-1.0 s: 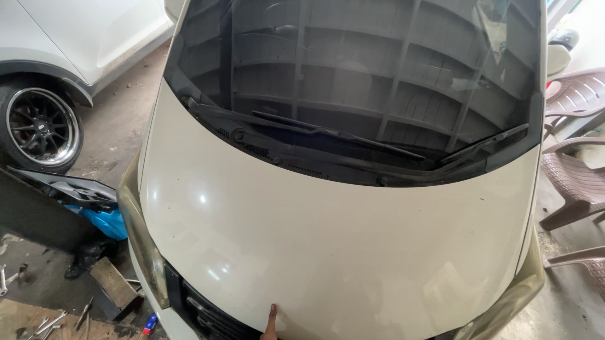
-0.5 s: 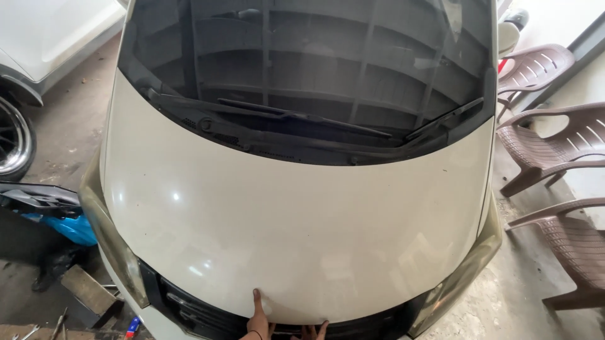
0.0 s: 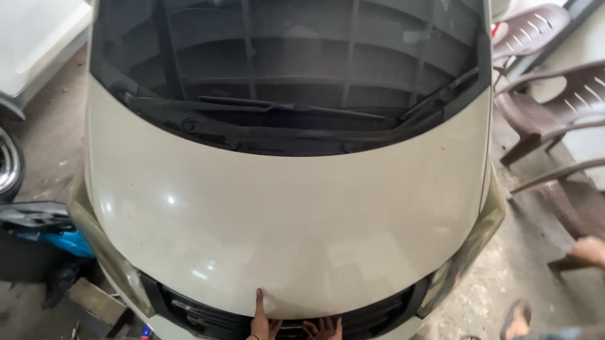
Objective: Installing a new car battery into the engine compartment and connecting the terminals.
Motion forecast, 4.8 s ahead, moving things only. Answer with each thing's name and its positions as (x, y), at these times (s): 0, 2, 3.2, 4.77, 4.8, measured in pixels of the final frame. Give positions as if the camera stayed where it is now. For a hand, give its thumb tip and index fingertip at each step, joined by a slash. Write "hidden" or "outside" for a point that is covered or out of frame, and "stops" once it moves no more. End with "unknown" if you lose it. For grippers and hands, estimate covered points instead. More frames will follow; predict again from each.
white car hood: (288, 227) (284, 230) (297, 226) (298, 235) (298, 233)
left hand: (257, 287)/(269, 303) (257, 288)/(267, 311) (262, 290)/(274, 304) (278, 316)/(291, 314) (275, 317)/(286, 310)
right hand: (342, 314)/(324, 315) (322, 316)/(306, 313) (339, 311)/(310, 305) outside outside

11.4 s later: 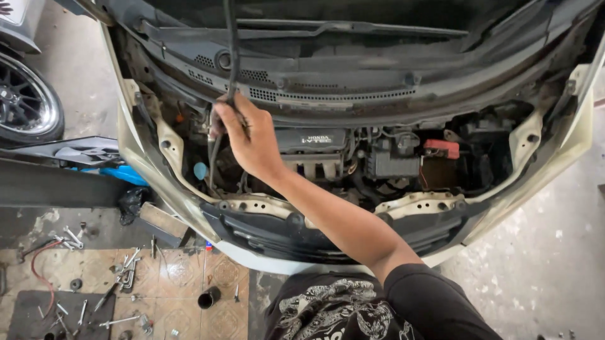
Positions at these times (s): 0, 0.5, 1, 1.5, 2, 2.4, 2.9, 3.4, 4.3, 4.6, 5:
black hood prop rod: (233, 61) (219, 132) hidden hidden hidden hidden hidden hidden hidden hidden hidden
right hand: (225, 105)/(212, 115) (234, 162)/(232, 127) (385, 286)/(384, 284) outside outside outside outside outside (436, 281)/(434, 287) (428, 273)/(418, 275) (424, 281)/(421, 286)

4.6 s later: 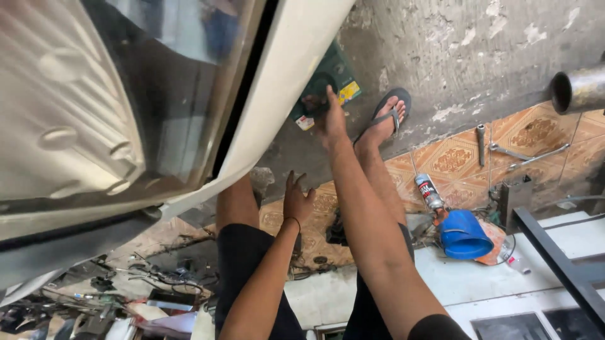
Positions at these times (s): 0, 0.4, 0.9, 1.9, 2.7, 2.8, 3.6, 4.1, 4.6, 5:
green GS car battery: (326, 88) (328, 93) outside outside hidden hidden hidden hidden hidden hidden
left hand: (314, 188)/(305, 174) (305, 190)/(300, 177) (306, 300)/(339, 265) outside unknown
right hand: (329, 82)/(314, 96) (335, 92)/(330, 105) outside unknown

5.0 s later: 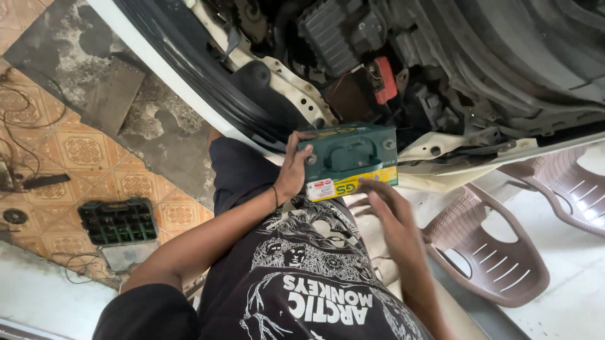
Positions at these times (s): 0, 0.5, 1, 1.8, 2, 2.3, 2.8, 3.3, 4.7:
green GS car battery: (349, 161) (348, 164) (344, 164) (349, 160) (347, 160) (339, 162) (336, 163) (388, 160) (396, 123)
left hand: (312, 145)/(318, 139) (311, 144)/(314, 136) (312, 142)/(318, 135) (305, 144)/(312, 138) (288, 138)/(306, 133) (278, 140)/(292, 140) (292, 138)/(314, 144) (344, 114)/(321, 119) (356, 89)/(333, 95)
right hand: (373, 195)/(361, 182) (343, 162)/(345, 159) (401, 113)/(365, 141) (411, 131)/(387, 120) (421, 160)/(393, 135) (375, 165)/(375, 135) (373, 165)/(374, 138) (440, 176)/(446, 156) (440, 130)/(432, 129)

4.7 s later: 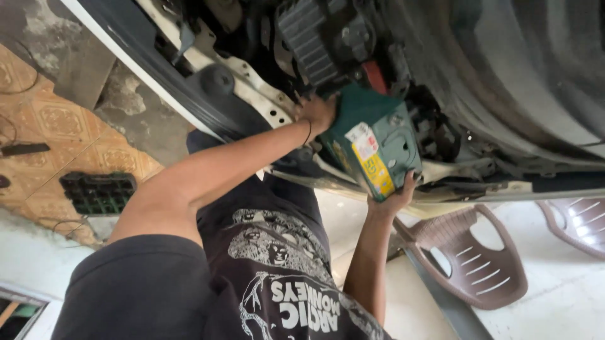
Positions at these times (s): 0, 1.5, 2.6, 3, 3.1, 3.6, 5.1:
green GS car battery: (373, 144) (368, 144) (357, 147) (357, 146) (359, 147) (360, 144) (354, 125)
left hand: (337, 95)/(314, 96) (339, 95)/(327, 89) (339, 96)/(332, 93) (340, 91)/(340, 86) (346, 95)/(346, 88) (340, 93)/(345, 91) (342, 82)/(353, 78)
right hand: (413, 166)/(406, 162) (416, 177)/(429, 175) (397, 176)/(402, 173) (395, 167)/(404, 165) (398, 167)/(405, 162) (398, 155)/(404, 153) (391, 135)/(400, 136)

